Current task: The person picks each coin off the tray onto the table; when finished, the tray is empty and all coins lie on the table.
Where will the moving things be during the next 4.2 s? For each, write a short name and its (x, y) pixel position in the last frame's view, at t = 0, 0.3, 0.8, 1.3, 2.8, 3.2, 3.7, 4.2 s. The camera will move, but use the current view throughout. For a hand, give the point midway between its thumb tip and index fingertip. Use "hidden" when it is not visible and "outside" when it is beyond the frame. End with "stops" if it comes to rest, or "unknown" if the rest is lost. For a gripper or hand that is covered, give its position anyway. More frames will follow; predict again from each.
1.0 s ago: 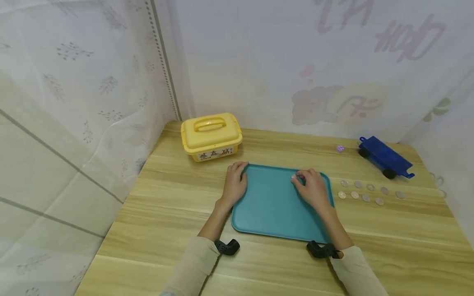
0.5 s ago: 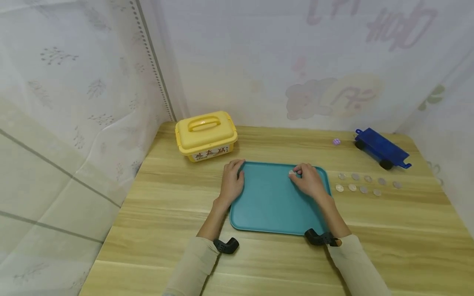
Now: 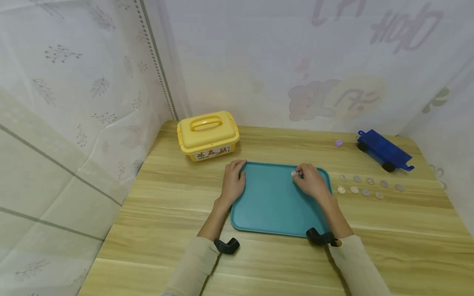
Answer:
silver coin: (295, 173) (295, 174) hidden hidden (400, 197) stops
right hand: (291, 174) (291, 175) (287, 177) (312, 177) (396, 199) (390, 188) (333, 178) (319, 171)

